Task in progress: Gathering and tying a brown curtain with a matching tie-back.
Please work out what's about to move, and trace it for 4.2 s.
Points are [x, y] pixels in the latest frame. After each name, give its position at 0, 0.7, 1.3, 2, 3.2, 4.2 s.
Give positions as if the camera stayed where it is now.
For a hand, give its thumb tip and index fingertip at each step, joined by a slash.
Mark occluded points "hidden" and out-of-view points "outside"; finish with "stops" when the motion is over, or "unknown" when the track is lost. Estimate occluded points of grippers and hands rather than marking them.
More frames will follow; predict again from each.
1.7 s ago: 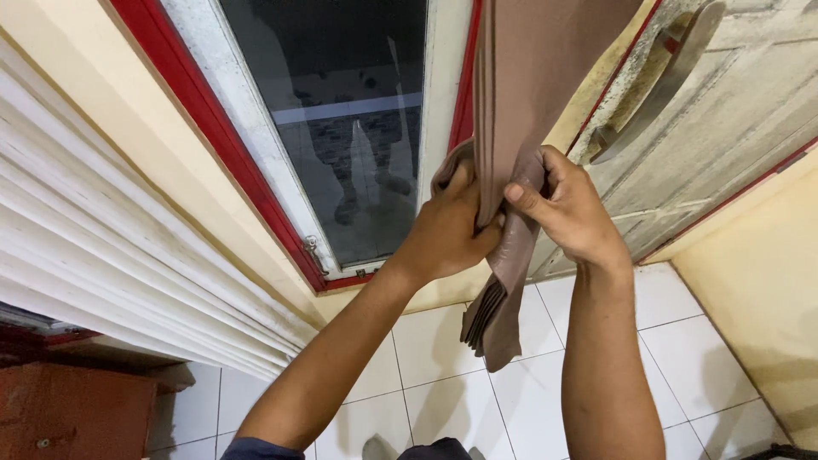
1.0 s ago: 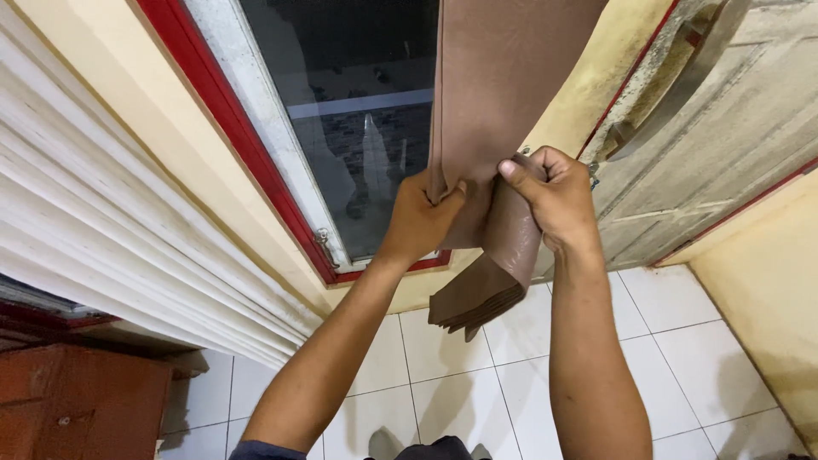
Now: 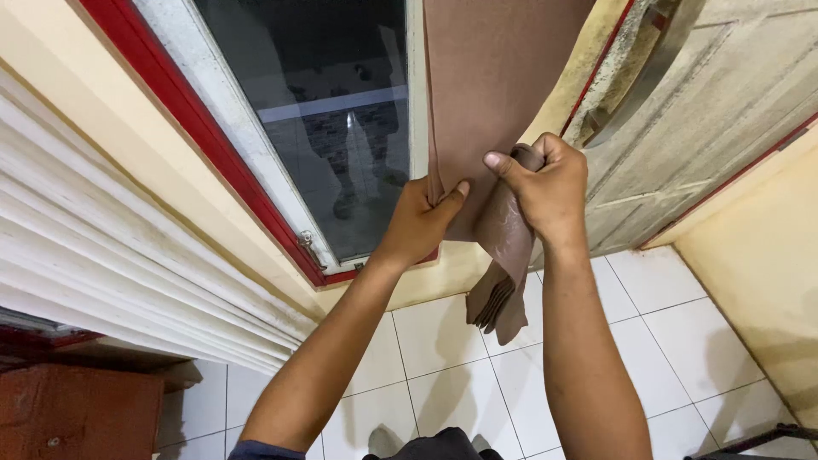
brown curtain: [486, 147] [496, 149] [501, 149] [518, 161] [528, 165] [470, 147]
left hand: [464, 186]/[473, 183] [466, 192]/[463, 177] [498, 218]/[488, 174] [427, 143]/[453, 162] [446, 191]/[455, 182] [362, 127]/[386, 104]
right hand: [490, 158]/[535, 177] [509, 162]/[529, 165] [480, 199]/[489, 122] [524, 153]/[524, 136] [559, 144]/[561, 118] [503, 148]/[500, 121]

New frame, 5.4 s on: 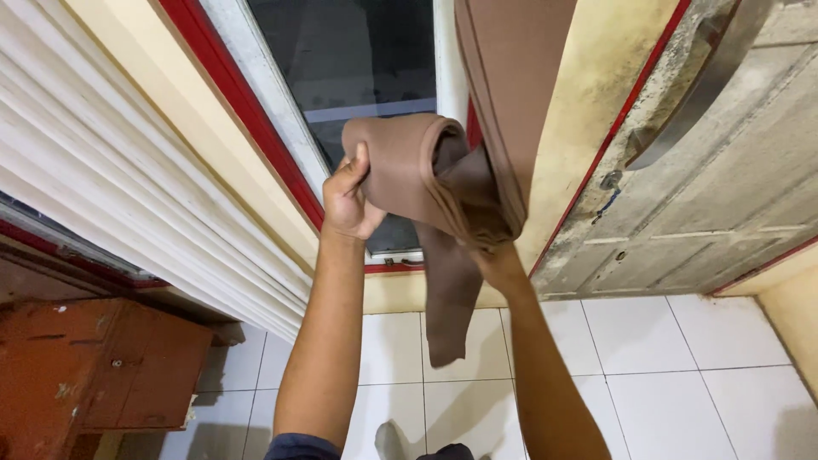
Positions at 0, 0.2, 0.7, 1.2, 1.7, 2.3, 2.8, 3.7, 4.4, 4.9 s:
brown curtain: [467, 172] [462, 176] [472, 174] [465, 184] [437, 208] [480, 210] [476, 191] [466, 172] [463, 181] [445, 180]
left hand: [357, 145]/[389, 134] [351, 149]/[383, 141] [341, 159]/[373, 139] [345, 177]/[380, 150] [331, 159]/[376, 150] [398, 200]/[427, 163] [415, 198]/[439, 163] [381, 238]/[402, 210] [379, 243]/[401, 216] [373, 240]/[396, 214]
right hand: [465, 242]/[468, 218] [490, 244]/[486, 227] [586, 200]/[564, 189] [459, 241]/[534, 201] [477, 217]/[478, 233] [509, 203]/[514, 218] [499, 193]/[524, 204] [490, 183]/[517, 179] [480, 196]/[480, 194] [475, 219]/[459, 193]

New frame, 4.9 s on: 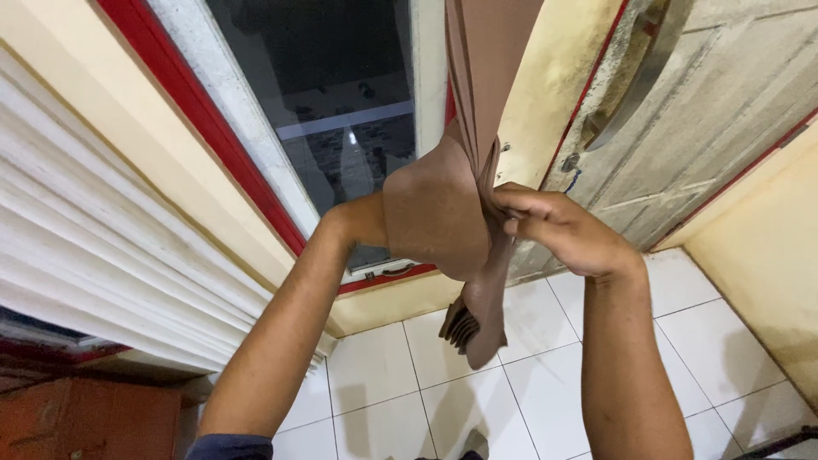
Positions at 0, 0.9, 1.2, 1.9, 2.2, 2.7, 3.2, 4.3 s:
brown curtain: [458, 192] [436, 193] [433, 192] [432, 195] [429, 189] [419, 172] [439, 185] [391, 187]
left hand: [388, 265]/[401, 234] [427, 223]/[434, 197] [428, 238]/[436, 192] [427, 235]/[433, 179] [425, 226]/[428, 174] [431, 203]/[426, 157] [417, 218]/[425, 190] [394, 228]/[399, 188]
right hand: [511, 222]/[486, 201] [487, 238]/[465, 201] [486, 234]/[466, 205] [471, 216]/[490, 207] [469, 212]/[455, 207] [432, 228]/[436, 211] [467, 235]/[453, 205] [404, 248]/[400, 209]

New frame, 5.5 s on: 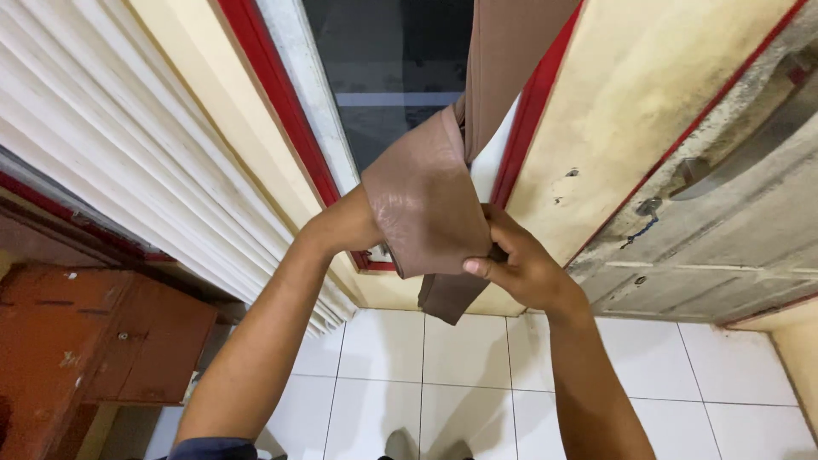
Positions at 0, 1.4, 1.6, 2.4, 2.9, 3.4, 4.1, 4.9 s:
brown curtain: [437, 185] [511, 214] [495, 204] [508, 202] [491, 207] [472, 203] [487, 208] [473, 208]
left hand: [428, 229]/[437, 180] [509, 253]/[500, 209] [495, 249]/[491, 209] [527, 249]/[510, 213] [521, 261]/[514, 223] [485, 266]/[483, 251] [500, 280]/[493, 251] [469, 268]/[462, 229]
right hand: [464, 264]/[459, 220] [591, 264]/[563, 243] [566, 253]/[542, 232] [571, 205]/[565, 194] [547, 197]/[539, 192] [503, 204]/[511, 200] [555, 203]/[501, 195] [518, 239]/[475, 213]

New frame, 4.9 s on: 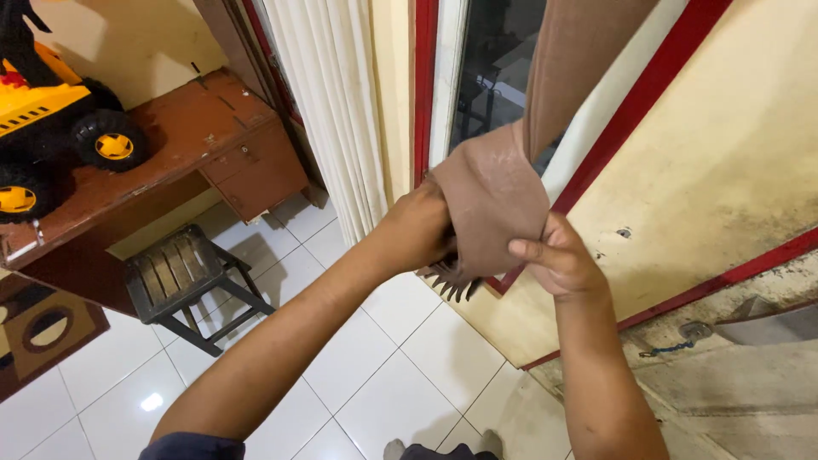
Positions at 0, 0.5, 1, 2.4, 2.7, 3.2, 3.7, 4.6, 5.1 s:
brown curtain: [498, 192] [498, 193] [503, 188] [513, 204] [534, 208] [540, 209] [535, 199] [570, 202] [544, 191]
left hand: [460, 237]/[476, 201] [452, 255]/[464, 235] [460, 266]/[462, 250] [463, 275]/[467, 246] [476, 287]/[460, 263] [488, 266]/[475, 240] [484, 266]/[459, 247] [462, 315]/[462, 315] [488, 289]/[466, 251]
right hand: [517, 242]/[502, 203] [530, 236]/[519, 184] [533, 220]/[537, 194] [545, 231]/[548, 200] [555, 234]/[561, 196] [555, 234]/[566, 216] [550, 227]/[569, 219] [606, 215]/[621, 205] [556, 214]/[575, 212]

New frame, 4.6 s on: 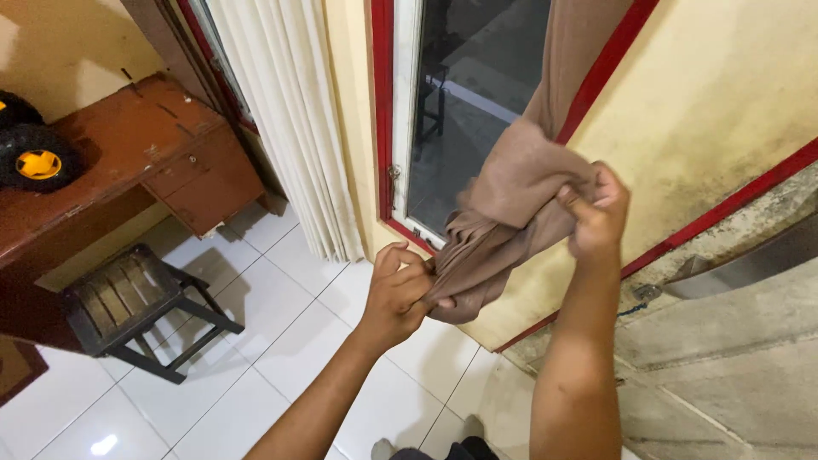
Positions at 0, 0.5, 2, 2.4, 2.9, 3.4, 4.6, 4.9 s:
brown curtain: [527, 179] [502, 172] [572, 172] [543, 188] [532, 208] [514, 202] [508, 165] [468, 180]
left hand: [443, 297]/[443, 298] [463, 271]/[437, 239] [411, 299]/[422, 293] [454, 286]/[468, 256] [482, 257]/[489, 203] [495, 237]/[488, 194] [483, 219]/[521, 196] [437, 228]/[441, 226]
right hand: [558, 188]/[571, 178] [515, 192]/[532, 188] [606, 148]/[601, 145] [578, 174]/[567, 163] [547, 219]/[541, 216] [541, 248]/[530, 213] [499, 264]/[502, 228] [512, 238]/[507, 213]

